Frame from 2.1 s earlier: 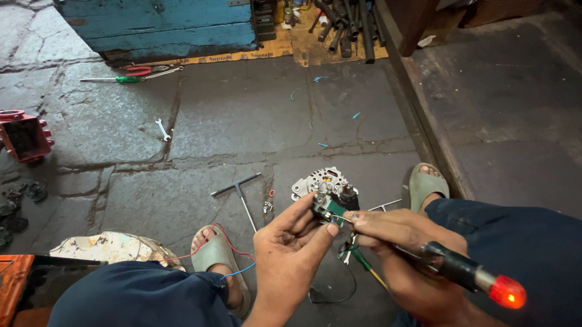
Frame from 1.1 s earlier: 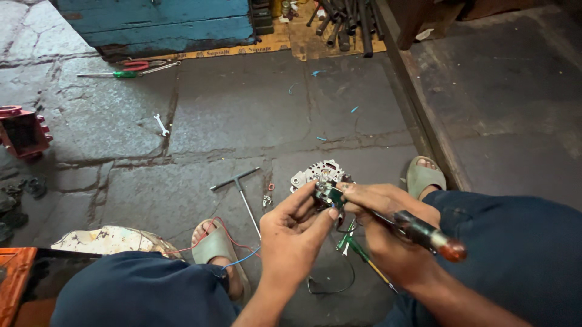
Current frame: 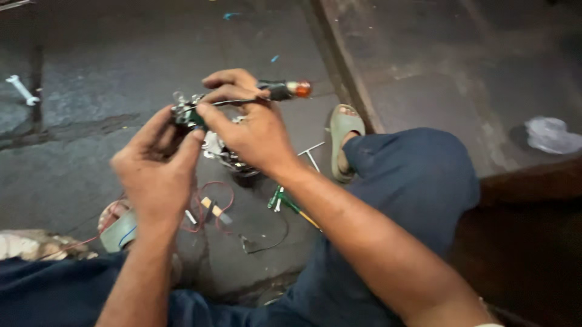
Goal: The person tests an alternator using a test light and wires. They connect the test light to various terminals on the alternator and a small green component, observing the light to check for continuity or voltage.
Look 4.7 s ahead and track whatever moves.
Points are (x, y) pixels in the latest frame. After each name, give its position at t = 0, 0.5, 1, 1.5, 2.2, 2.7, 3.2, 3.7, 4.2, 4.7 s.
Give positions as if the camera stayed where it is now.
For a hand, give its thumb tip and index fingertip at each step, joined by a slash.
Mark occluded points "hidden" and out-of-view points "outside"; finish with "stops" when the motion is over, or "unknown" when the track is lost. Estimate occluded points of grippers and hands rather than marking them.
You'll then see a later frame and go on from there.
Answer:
test light with amber bulb: (266, 92) (293, 83) (329, 80) (322, 91) (320, 94) (331, 89) (333, 85) (333, 85) (344, 78) (337, 81)
green and black voltage regulator: (188, 115) (207, 99) (233, 104) (233, 110) stops
blue lead wire: (127, 235) (131, 225) (135, 214) (136, 215) stops
left hand: (198, 134)/(179, 106) (210, 114)/(199, 90) (228, 122)/(215, 93) (231, 126)/(221, 97) stops
right hand: (203, 109)/(206, 104) (223, 91)/(221, 95) (254, 82)/(249, 78) (248, 90)/(244, 88) (248, 91)/(244, 89) (259, 84)/(254, 82) (262, 86)/(256, 85) (264, 86)/(258, 84) (274, 84)/(266, 86) (269, 85)/(262, 85)

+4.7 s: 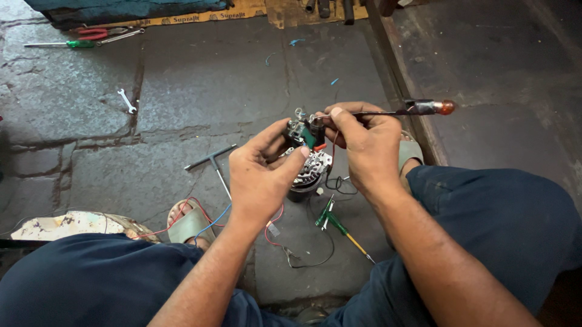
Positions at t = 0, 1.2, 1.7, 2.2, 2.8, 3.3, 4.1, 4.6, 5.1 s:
test light with amber bulb: (408, 109) (352, 86) (379, 79) (374, 75) (373, 82) (383, 73) (383, 87) (393, 116) (396, 119)
green and black voltage regulator: (307, 133) (303, 128) (315, 108) (306, 129) (326, 129) (321, 124) (296, 118) stops
blue lead wire: (216, 221) hidden hidden hidden hidden hidden (269, 175) (271, 176) (273, 177)
left hand: (303, 150)/(295, 120) (288, 137)/(285, 101) (298, 145)/(297, 143) (301, 151)/(305, 154) (285, 142)/(292, 144) (298, 152)/(306, 150) (270, 136)/(271, 143) stops
right hand: (339, 110)/(331, 110) (314, 149)/(310, 133) (321, 127)/(325, 117) (345, 117)/(330, 121) (338, 115)/(334, 123) (341, 113)/(336, 113) (360, 109)/(346, 126) (328, 131)/(326, 128) (334, 128)/(329, 126)

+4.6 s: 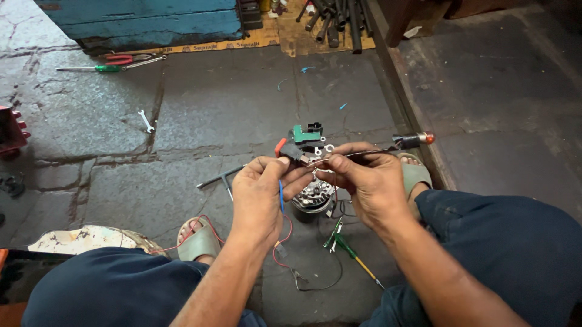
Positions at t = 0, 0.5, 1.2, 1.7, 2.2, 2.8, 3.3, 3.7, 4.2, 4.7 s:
test light with amber bulb: (398, 144) (401, 146) (420, 140) (424, 137) (439, 134) (440, 134) (433, 135) (364, 123) (374, 117) (364, 125)
green and black voltage regulator: (305, 142) (308, 141) (304, 142) (314, 146) (321, 152) (322, 154) (325, 156) (335, 151) (328, 153) (322, 156)
blue lead wire: (281, 197) (283, 198) (282, 195) (253, 228) (222, 264) (222, 263) (225, 262) (220, 258) (219, 249) (217, 239)
left hand: (282, 159)/(281, 164) (283, 160)/(284, 164) (281, 159)/(282, 165) (290, 164)/(292, 169) (296, 167)/(299, 171) (299, 169)/(301, 174) (302, 170)/(304, 176) (309, 171)/(307, 172) (293, 155)/(296, 154) (297, 159)/(298, 147)
right hand: (337, 156)/(335, 153) (342, 153)/(338, 151) (360, 144)/(356, 142) (365, 140)/(361, 139) (373, 133)/(372, 131) (367, 134)/(368, 132) (361, 139)/(362, 134) (375, 134)/(358, 155) (344, 175)/(336, 148) (335, 177)/(330, 151)

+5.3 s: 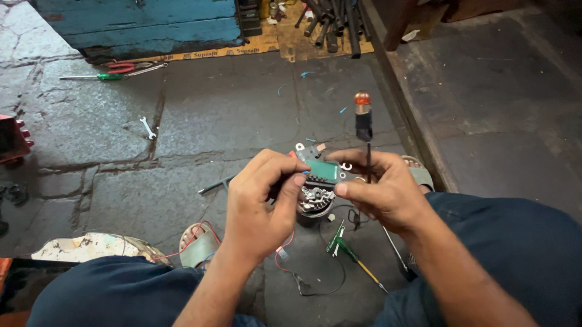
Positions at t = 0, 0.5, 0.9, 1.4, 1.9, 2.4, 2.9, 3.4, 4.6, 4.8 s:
test light with amber bulb: (365, 134) (382, 141) (359, 164) (374, 181) (399, 162) (400, 158) (388, 162) (378, 151) (389, 115) (427, 130)
green and black voltage regulator: (321, 170) (330, 175) (327, 186) (334, 170) (338, 178) (338, 181) (331, 184) (320, 183) (314, 188) (315, 188)
blue lead wire: (305, 174) (289, 216) (259, 208) (274, 205) (246, 230) (215, 258) (286, 214) (220, 263) (215, 274) (215, 274)
left hand: (299, 175)/(301, 169) (311, 202)/(312, 187) (284, 181)/(281, 176) (297, 186)/(298, 171) (302, 191)/(303, 181) (317, 197)/(313, 184) (312, 195)/(308, 183) (302, 190)/(295, 180) (293, 183)/(294, 177) (293, 183)/(293, 175)
right hand: (339, 191)/(329, 163) (352, 198)/(341, 167) (347, 210)/(340, 173) (347, 194)/(353, 159) (355, 202)/(354, 164) (358, 204)/(352, 168) (349, 207)/(343, 174) (341, 206)/(331, 176) (379, 169)/(364, 159) (383, 168)/(375, 162)

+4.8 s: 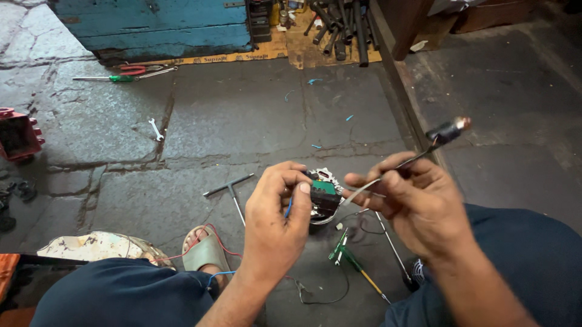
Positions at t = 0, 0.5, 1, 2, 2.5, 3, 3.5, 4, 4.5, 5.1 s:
test light with amber bulb: (436, 138) (433, 159) (434, 158) (436, 161) (433, 161) (433, 158) (405, 136) (354, 160) stops
right hand: (392, 175)/(384, 168) (373, 175)/(367, 170) (373, 177)/(366, 173) (370, 179)/(362, 173) (368, 179)/(362, 173) (367, 178)/(360, 173) (382, 176)/(372, 171) (339, 204)/(331, 181) (338, 202)/(328, 182) (340, 205)/(332, 187)

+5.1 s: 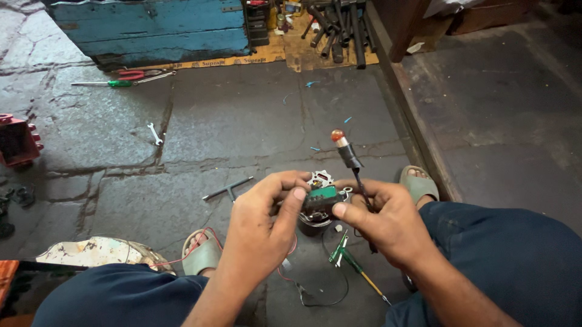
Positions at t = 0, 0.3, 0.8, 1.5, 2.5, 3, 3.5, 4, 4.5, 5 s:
test light with amber bulb: (352, 162) (352, 162) (336, 173) (336, 174) (362, 177) (351, 181) (351, 185) (362, 186) (368, 183) (364, 188)
green and black voltage regulator: (322, 197) (321, 199) (317, 216) (341, 237) (326, 184) (322, 185) (320, 190) (328, 191) stops
left hand: (299, 189)/(302, 183) (298, 190)/(305, 185) (302, 199)/(310, 196) (322, 224)/(329, 232) (300, 196)/(302, 187) (302, 195)/(309, 191) (304, 196)/(308, 195) (314, 197)/(311, 199) (316, 201)/(317, 202) (315, 202)/(315, 204)
right hand: (338, 208)/(330, 189) (339, 209)/(329, 191) (336, 223)/(326, 208) (350, 214)/(332, 215) (334, 208)/(340, 173) (331, 209)/(336, 174) (331, 211)/(335, 177) (336, 216)/(342, 183) (340, 215)/(348, 183) (338, 221)/(342, 183)

